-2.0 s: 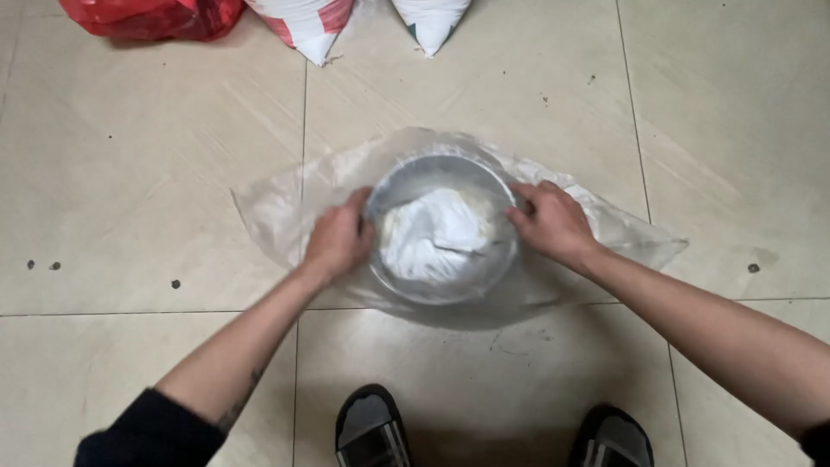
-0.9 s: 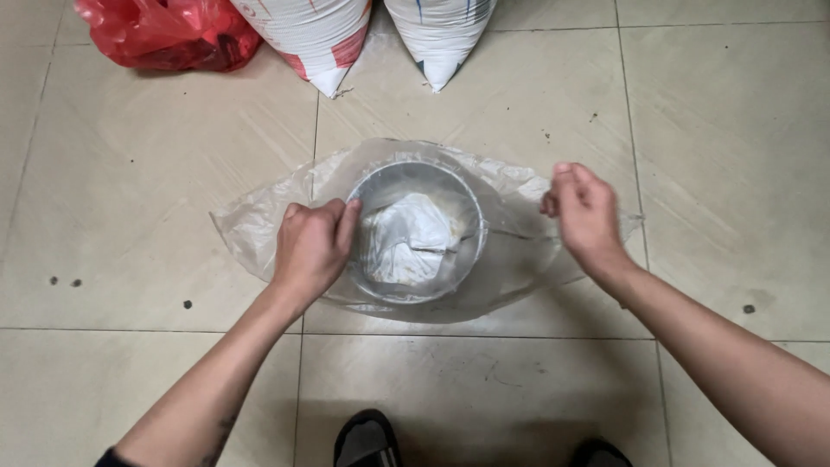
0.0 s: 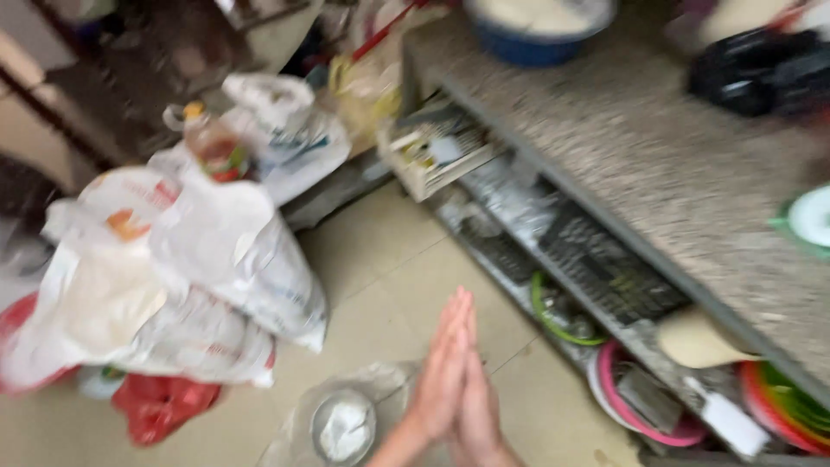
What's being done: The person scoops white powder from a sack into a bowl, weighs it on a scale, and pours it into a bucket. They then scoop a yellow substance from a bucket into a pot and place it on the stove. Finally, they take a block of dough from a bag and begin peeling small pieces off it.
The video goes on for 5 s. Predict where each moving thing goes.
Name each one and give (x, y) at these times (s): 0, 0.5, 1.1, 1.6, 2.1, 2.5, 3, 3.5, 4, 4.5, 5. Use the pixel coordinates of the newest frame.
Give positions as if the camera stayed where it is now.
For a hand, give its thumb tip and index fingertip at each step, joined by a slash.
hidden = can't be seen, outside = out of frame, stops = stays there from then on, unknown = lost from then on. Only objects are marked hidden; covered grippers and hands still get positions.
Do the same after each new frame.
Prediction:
left hand: (466, 335)/(459, 300) (795, 423)/(740, 335) outside (729, 177)/(734, 175) (606, 276)/(592, 256) outside outside outside outside outside outside
right hand: (462, 354)/(443, 317) (708, 286)/(660, 263) outside (733, 203)/(696, 190) (542, 240)/(548, 262) (401, 414)/(417, 415) outside outside outside outside outside

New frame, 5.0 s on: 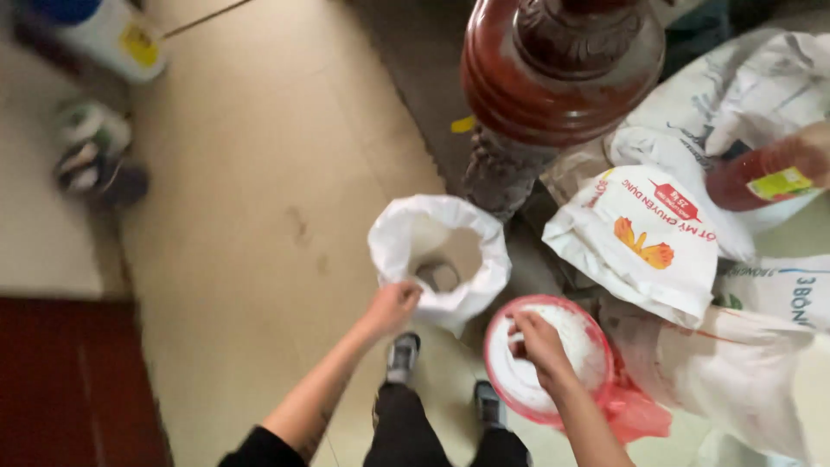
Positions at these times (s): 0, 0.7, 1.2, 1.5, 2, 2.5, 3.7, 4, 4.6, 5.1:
small steel scooping bowl: (437, 276) (437, 276) (451, 284) (479, 255) (454, 294) (437, 259) outside outside outside outside
left hand: (416, 294)/(422, 291) (440, 292)/(430, 302) (449, 279)/(434, 269) (467, 257)/(479, 250) (445, 281)/(453, 278) (416, 251)/(428, 239) outside outside outside outside
right hand: (517, 313)/(506, 316) (456, 292)/(462, 323) (465, 303)/(470, 328) (464, 303)/(470, 329) (460, 301)/(467, 328) (482, 310)/(479, 335) outside outside outside outside

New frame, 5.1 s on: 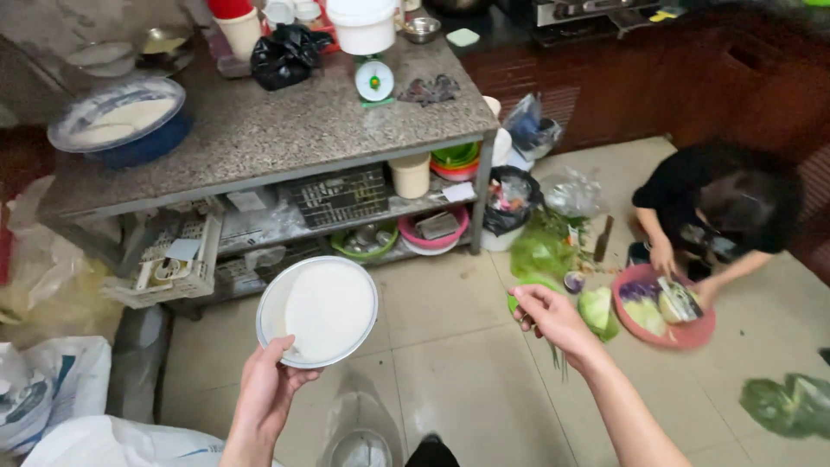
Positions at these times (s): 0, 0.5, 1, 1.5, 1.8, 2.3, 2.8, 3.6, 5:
small steel scooping bowl: (316, 311) (316, 150) (326, 14) outside outside outside outside outside outside
left hand: (293, 338)/(298, 329) (302, 165)/(304, 166) (315, 20)/(306, 30) outside outside outside outside outside (309, 4)/(300, 14)
right hand: (517, 293)/(508, 298) (475, 165)/(468, 170) (450, 71)/(447, 77) (411, 3)/(413, 10) outside/(405, 8) (405, 5)/(406, 12) (407, 6)/(406, 13) (405, 7)/(405, 12) (397, 35)/(393, 49)

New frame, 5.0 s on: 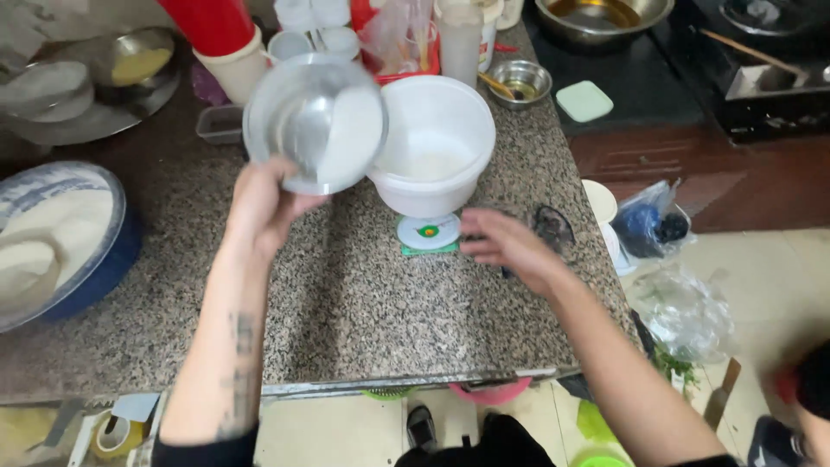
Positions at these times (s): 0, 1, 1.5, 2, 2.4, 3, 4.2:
small steel scooping bowl: (315, 125) outside hidden hidden hidden hidden outside
left hand: (299, 169)/(288, 157) outside unknown
right hand: (479, 215)/(466, 215) outside outside unknown

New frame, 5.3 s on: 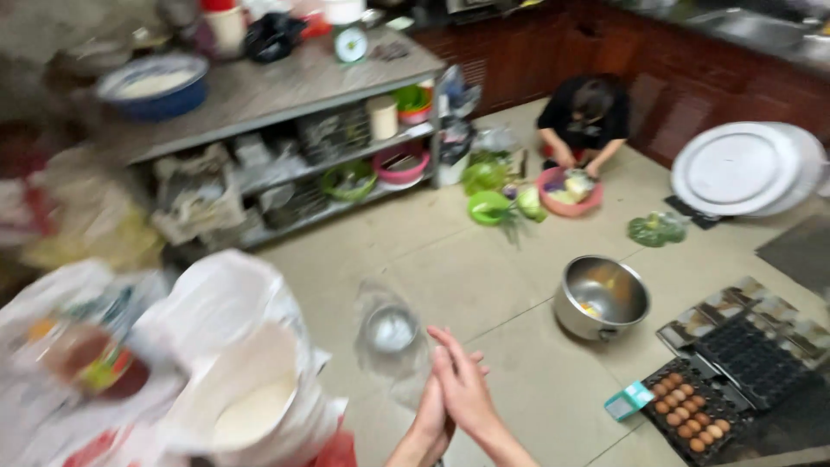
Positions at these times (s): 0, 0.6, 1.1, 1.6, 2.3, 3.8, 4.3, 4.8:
white plastic bowl: (344, 8) (344, 8) (344, 8) (344, 8) outside (284, 47) (357, 43) (361, 38)
green kitchen scale: (350, 44) (350, 44) (350, 44) (350, 44) (350, 44) outside (454, 11) (504, 98)
left hand: (448, 355)/(458, 339) (532, 166)/(528, 144) (434, 91)/(450, 90) (388, 51)/(392, 52) outside/(330, 4) (282, 33)/(271, 38) (351, 30)/(344, 37) (361, 32)/(363, 40)
right hand: (442, 350)/(433, 329) (518, 158)/(507, 157) (448, 95)/(432, 90) (423, 73)/(417, 69) (391, 17)/(388, 24) outside outside/(469, 3) (519, 73)/(515, 82)

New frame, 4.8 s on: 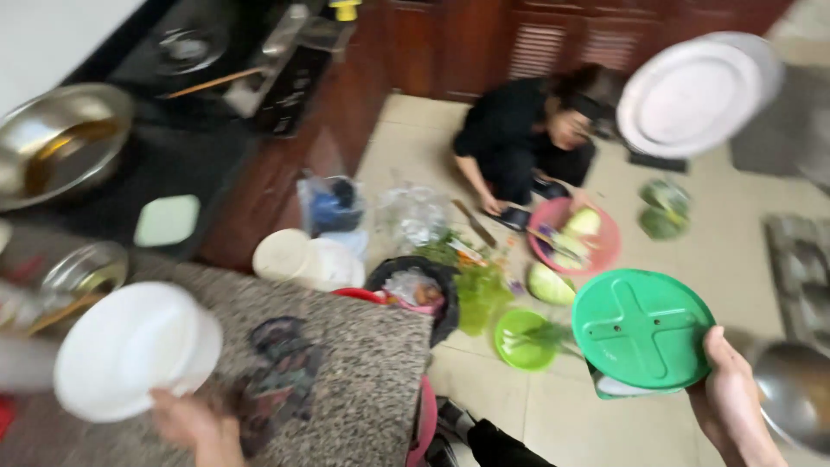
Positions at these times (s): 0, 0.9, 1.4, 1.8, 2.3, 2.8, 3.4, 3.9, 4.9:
green kitchen scale: (641, 336) outside outside outside outside outside outside outside hidden
left hand: (154, 389)/(170, 386) (748, 283)/(734, 304) (797, 178)/(786, 192) outside outside outside outside outside outside
right hand: (716, 323)/(685, 325) outside outside outside outside outside outside outside outside

